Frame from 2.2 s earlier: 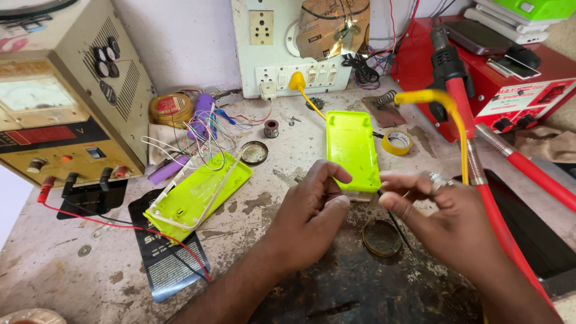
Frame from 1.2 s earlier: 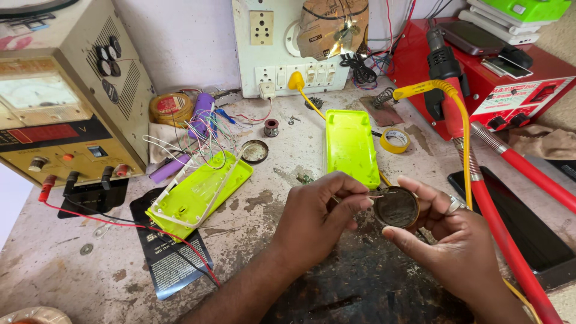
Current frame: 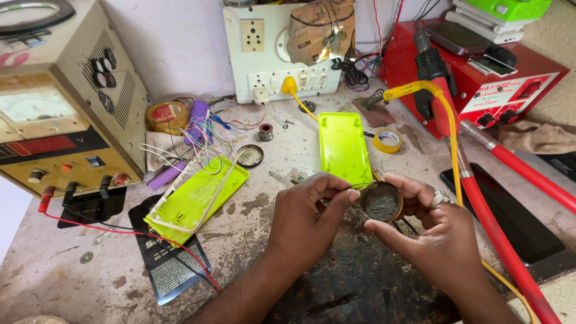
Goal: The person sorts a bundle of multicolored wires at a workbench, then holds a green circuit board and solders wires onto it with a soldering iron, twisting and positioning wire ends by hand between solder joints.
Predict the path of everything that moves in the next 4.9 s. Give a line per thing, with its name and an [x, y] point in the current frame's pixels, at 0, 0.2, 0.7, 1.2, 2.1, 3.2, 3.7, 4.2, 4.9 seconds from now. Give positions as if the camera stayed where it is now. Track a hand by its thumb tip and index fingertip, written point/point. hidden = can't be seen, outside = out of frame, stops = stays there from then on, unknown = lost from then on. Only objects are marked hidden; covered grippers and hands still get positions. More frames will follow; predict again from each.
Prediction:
small round flux tin: [382, 202] [392, 205] [387, 212] [387, 210] [390, 203] [406, 185] stops
yellow soldering iron: [399, 92] [399, 92] [399, 92] [399, 92] [399, 92] [408, 79] [482, 119] [355, 119] [347, 119]
green circuit board: [298, 178] [298, 178] [303, 183] [304, 184] [301, 181] [307, 178] [313, 186] [317, 184] [317, 183]
thin wire leads: [360, 186] [360, 188] [361, 201] [365, 198] [361, 192] [350, 218] [353, 235] [349, 236] [348, 236]
left hand: [352, 194]/[346, 193] [350, 191]/[346, 194] [356, 200]/[348, 201] [355, 203]/[347, 204] [351, 193]/[346, 194] [337, 214]/[338, 212] [341, 233]/[344, 228] [339, 233]/[340, 226] [337, 232]/[335, 228]
right hand: [372, 229]/[386, 180] [379, 228]/[394, 185] [379, 242]/[385, 186] [379, 239]/[385, 184] [386, 228]/[400, 179] [407, 77]/[414, 75] [523, 141]/[505, 139] [362, 109]/[365, 111] [355, 112]/[356, 115]

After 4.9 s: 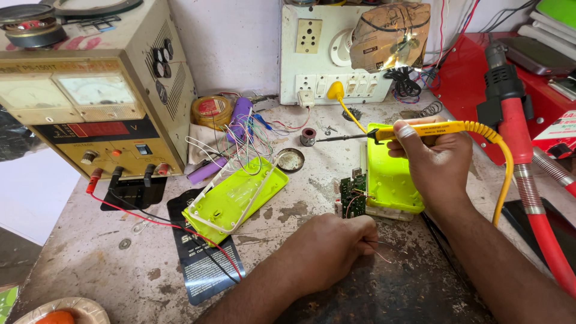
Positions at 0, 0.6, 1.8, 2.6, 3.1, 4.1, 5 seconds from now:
yellow soldering iron: [396, 132] [404, 126] [544, 288] [559, 296] [567, 299] outside [538, 321]
thin wire leads: [379, 255] [379, 252] [373, 251] [373, 251] [372, 249] [375, 247] [369, 223]
left hand: [367, 249]/[366, 245] [370, 247]/[368, 240] [359, 249]/[360, 245] [359, 248]/[360, 243] [358, 248]/[358, 243] [365, 242]/[362, 237] [358, 229]/[355, 240]
right hand: [401, 125]/[400, 127] [421, 118]/[420, 120] outside/[568, 297] outside/[575, 308] outside outside outside

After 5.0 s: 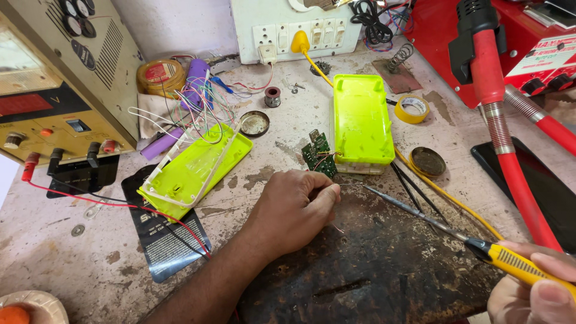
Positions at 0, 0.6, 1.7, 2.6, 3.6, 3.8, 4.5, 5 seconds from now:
yellow soldering iron: [508, 259] [496, 258] [497, 255] [539, 255] [518, 260] [516, 259] [520, 254] [512, 251]
thin wire leads: [346, 184] [347, 185] [346, 184] [362, 190] [351, 183] stops
left hand: [335, 191]/[334, 202] [336, 191]/[331, 205] [336, 190]/[330, 205] [348, 196]/[348, 179] [342, 186]/[340, 177] stops
right hand: [558, 282]/[541, 268] [538, 281]/[533, 270] [542, 281]/[532, 265] [566, 286]/[547, 265] [574, 294]/[545, 272] [567, 298]/[545, 271] [572, 289]/[544, 263] [571, 275]/[542, 257]

